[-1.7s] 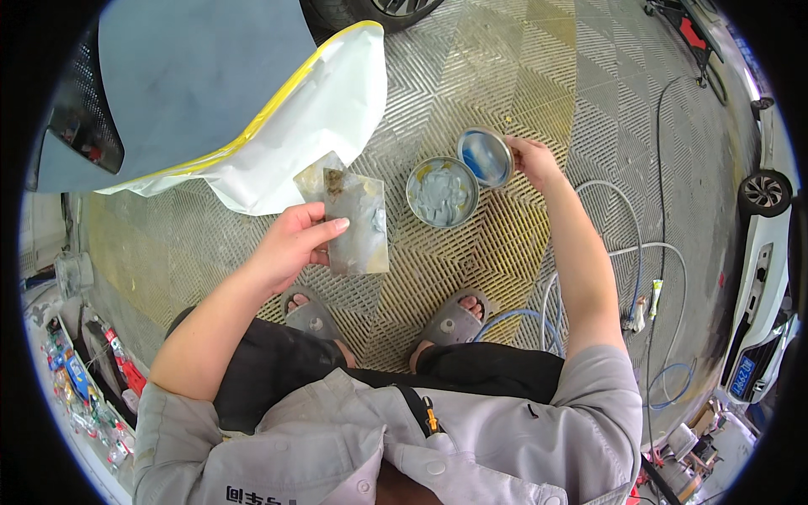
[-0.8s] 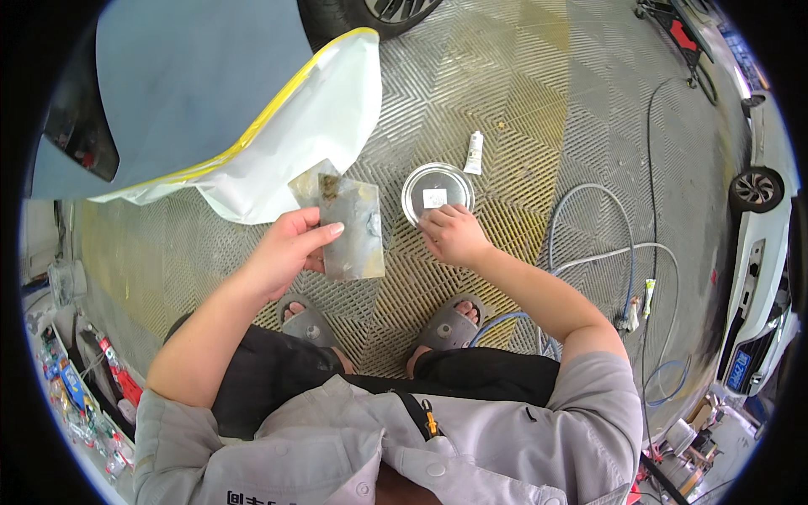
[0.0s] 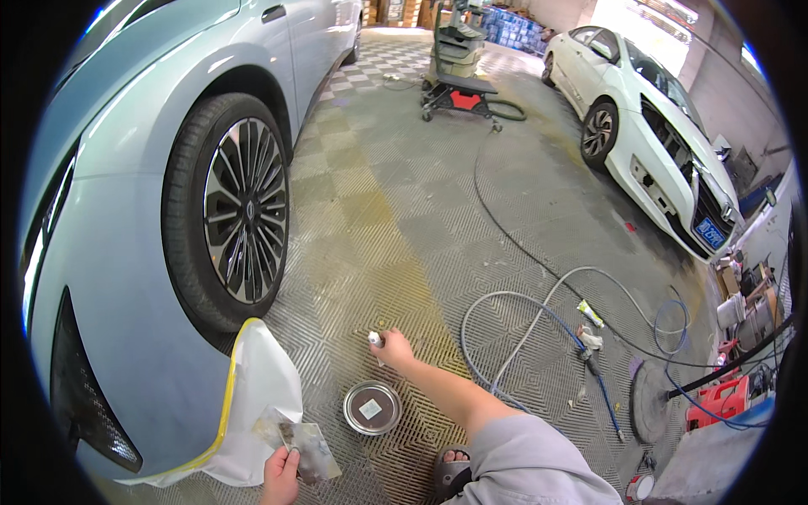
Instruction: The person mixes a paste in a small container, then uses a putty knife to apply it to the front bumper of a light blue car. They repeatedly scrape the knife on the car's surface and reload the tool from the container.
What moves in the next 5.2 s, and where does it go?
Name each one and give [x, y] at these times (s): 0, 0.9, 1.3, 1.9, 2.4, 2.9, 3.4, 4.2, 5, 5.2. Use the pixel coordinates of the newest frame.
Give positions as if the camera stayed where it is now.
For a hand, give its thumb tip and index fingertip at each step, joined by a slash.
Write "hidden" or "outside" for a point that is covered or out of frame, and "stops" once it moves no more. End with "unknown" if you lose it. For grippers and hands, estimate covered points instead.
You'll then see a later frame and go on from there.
metal putty scraper with dark corner stain: [313, 454] [377, 455] [376, 458] [374, 460] [372, 463] [363, 461] [324, 472] [313, 483] [207, 480] [219, 499]
plain metal putty scraper: [274, 432] [361, 414] [363, 417] [361, 419] [360, 421] [348, 421] [302, 432] [265, 448] [270, 342] [269, 369]
round putty can: [372, 409] [372, 409] [372, 409] [372, 409] [372, 409] [372, 409] [371, 408] [394, 322] stops
round metal can lid: [371, 408] [371, 408] [371, 408] [371, 408] [371, 408] [371, 408] [366, 408] [396, 316] stops
small white hardener tube: [376, 345] [403, 418] [399, 419] [396, 422] [393, 424] [395, 416] [395, 375] [395, 315] stops
left hand: [292, 453]/[299, 455] [373, 441]/[374, 448] [374, 443]/[374, 451] [372, 445]/[370, 452] [369, 449]/[369, 454] [359, 446]/[356, 454] [319, 458]/[320, 466] [300, 480]/[307, 489] [215, 494]/[203, 479] outside/[211, 497]
right hand: [373, 347]/[381, 339] [403, 417]/[402, 412] [406, 420]/[404, 413] [406, 421]/[404, 414] [407, 423]/[402, 417] [406, 417]/[402, 411] [379, 420]/[363, 391] [319, 405]/[317, 420] [257, 358]/[267, 336] [251, 375]/[250, 368]

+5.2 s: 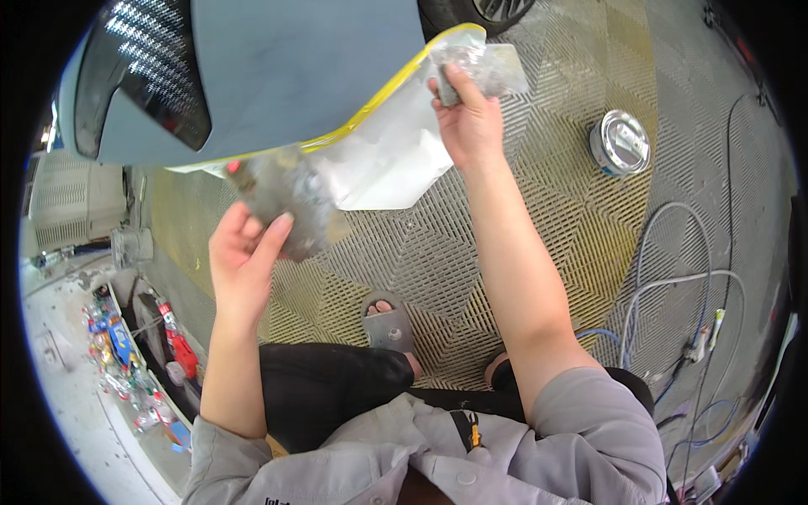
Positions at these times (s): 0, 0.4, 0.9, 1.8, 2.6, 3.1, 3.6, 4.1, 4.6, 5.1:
metal putty scraper with dark corner stain: [288, 202] [259, 257] [260, 254] [267, 233] [360, 106] [310, 136] [317, 132] [301, 126] [345, 148] [370, 171]
plain metal putty scraper: [480, 73] [434, 59] [432, 60] [448, 81] [425, 144] [379, 135] [395, 120] [398, 140] [394, 121] [404, 107]
left hand: [283, 220]/[278, 196] [253, 272]/[240, 242] [266, 269]/[250, 241] [266, 249]/[252, 224] [363, 128]/[363, 110] [305, 148]/[297, 113] [311, 145]/[302, 113] [291, 134]/[285, 104] [346, 161]/[346, 128] [360, 182]/[371, 133]
right hand: [451, 66]/[452, 60] [399, 57]/[395, 53] [394, 49]/[398, 48] [422, 88]/[420, 79] [433, 130]/[431, 134] [375, 172]/[361, 122] [397, 155]/[367, 123] [393, 179]/[373, 128] [411, 153]/[370, 116] [435, 142]/[390, 125]

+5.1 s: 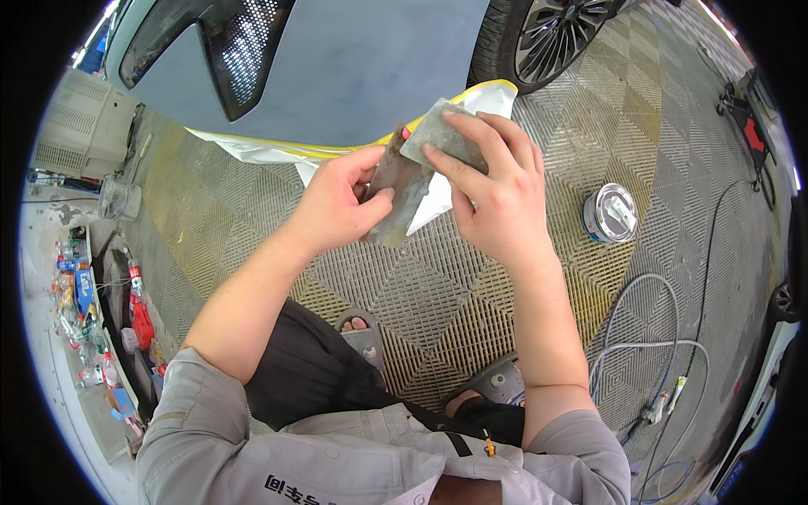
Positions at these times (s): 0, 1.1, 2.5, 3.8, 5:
metal putty scraper with dark corner stain: [398, 189] [347, 122] [341, 119] [348, 124] [361, 131]
plain metal putty scraper: [448, 141] [421, 171] [462, 153] [442, 167] [420, 168]
left hand: [387, 197]/[407, 156] [367, 142]/[342, 101] [356, 133]/[334, 98] [359, 138]/[348, 109] [365, 142]/[356, 112]
right hand: [465, 178]/[433, 153] [424, 202]/[406, 164] [476, 147]/[458, 129] [429, 181]/[426, 146] [423, 184]/[420, 150]

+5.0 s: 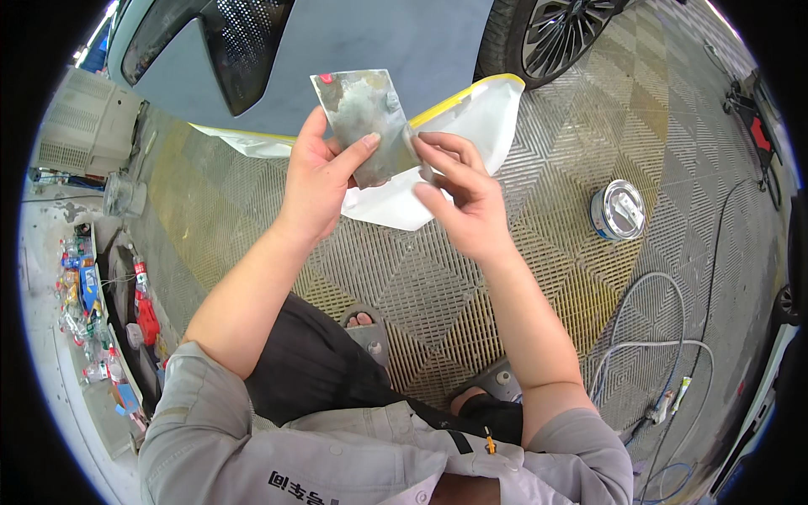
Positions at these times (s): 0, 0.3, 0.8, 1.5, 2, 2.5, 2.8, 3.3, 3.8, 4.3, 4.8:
metal putty scraper with dark corner stain: [366, 125] [362, 122] [364, 121] [361, 117] [355, 117] [355, 120] [356, 119] [346, 112] [356, 121] [366, 123] [363, 122]
plain metal putty scraper: [427, 162] [437, 157] [434, 158] [431, 182] [439, 160] [439, 161] [426, 165] [431, 186] [422, 160] stops
left hand: [371, 136]/[361, 105] [371, 139]/[360, 107] [374, 136]/[360, 104] [375, 135]/[359, 99] [368, 132]/[353, 97] [368, 134]/[354, 102] [372, 136]/[357, 100] [361, 127]/[344, 96] [369, 134]/[355, 99] [373, 139]/[359, 102] [371, 135]/[353, 97]
right hand: [430, 178]/[427, 143] [424, 187]/[422, 146] [422, 186]/[423, 145] [447, 161]/[435, 172] [425, 181]/[428, 141] [422, 181]/[430, 142] [413, 194]/[415, 154] [446, 156]/[439, 182] [421, 185]/[419, 144] [415, 195]/[418, 150] [417, 194]/[417, 153]

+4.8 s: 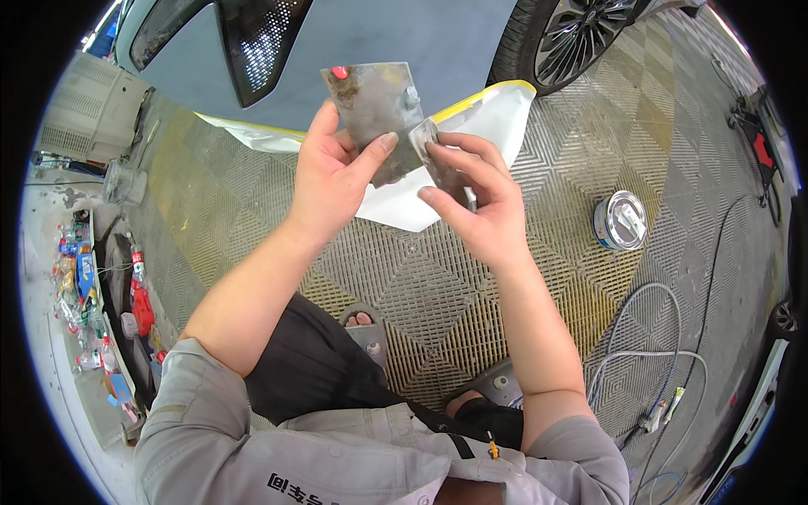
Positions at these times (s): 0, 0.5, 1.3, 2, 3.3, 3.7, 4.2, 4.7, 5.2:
metal putty scraper with dark corner stain: [377, 120] [376, 117] [373, 119] [400, 116] [362, 100] [400, 117] [383, 112] [395, 115] [374, 108]
plain metal putty scraper: [441, 164] [446, 164] [472, 160] [465, 169] [486, 170] [480, 172] [476, 162] [454, 164] [457, 189]
left hand: [386, 134]/[369, 94] [385, 136]/[367, 95] [386, 140]/[371, 102] [406, 138]/[395, 104] [375, 116]/[355, 87] [404, 143]/[391, 100] [392, 133]/[377, 101] [399, 139]/[385, 98] [387, 125]/[372, 93]
right hand: [428, 196]/[431, 155] [431, 195]/[435, 153] [481, 156]/[473, 145] [446, 195]/[446, 152] [503, 154]/[484, 157] [501, 149]/[488, 165] [455, 181]/[460, 137] [444, 191]/[450, 150] [472, 160]/[464, 181]

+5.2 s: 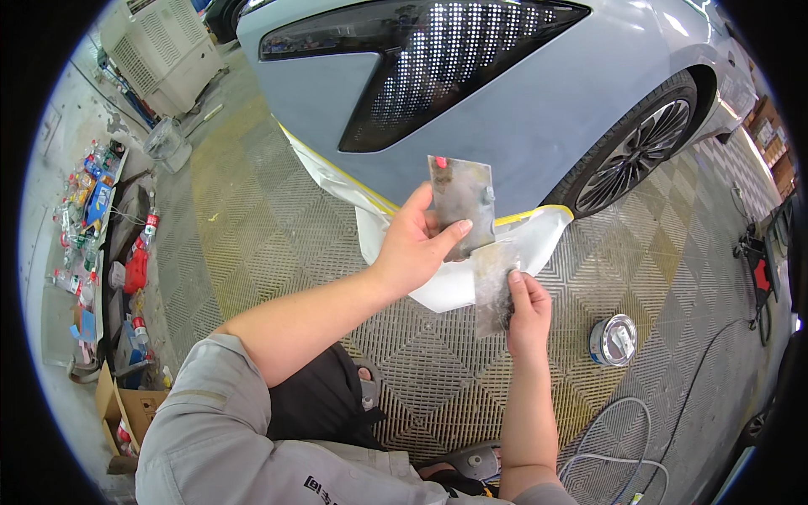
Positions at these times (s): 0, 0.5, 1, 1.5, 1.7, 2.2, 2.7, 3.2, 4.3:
metal putty scraper with dark corner stain: [462, 206] [475, 222] [472, 218] [462, 207] [458, 205] [472, 221] [475, 220] [468, 213] [469, 217]
plain metal putty scraper: [497, 289] [509, 262] [496, 272] [525, 273] [495, 288] [514, 274] [499, 269] [523, 271] [519, 273]
left hand: [468, 225]/[463, 192] [474, 242]/[472, 208] [471, 239]/[470, 208] [466, 225]/[461, 195] [466, 221]/[461, 190] [475, 237]/[471, 204] [472, 239]/[471, 209] [470, 230]/[466, 199] [472, 234]/[468, 201]
right hand: [516, 269]/[504, 284] [506, 290]/[513, 259] [485, 286]/[495, 258] [536, 270]/[526, 260] [514, 271]/[500, 282] [514, 285]/[520, 262] [486, 285]/[495, 261] [518, 275]/[522, 254] [499, 280]/[516, 251]

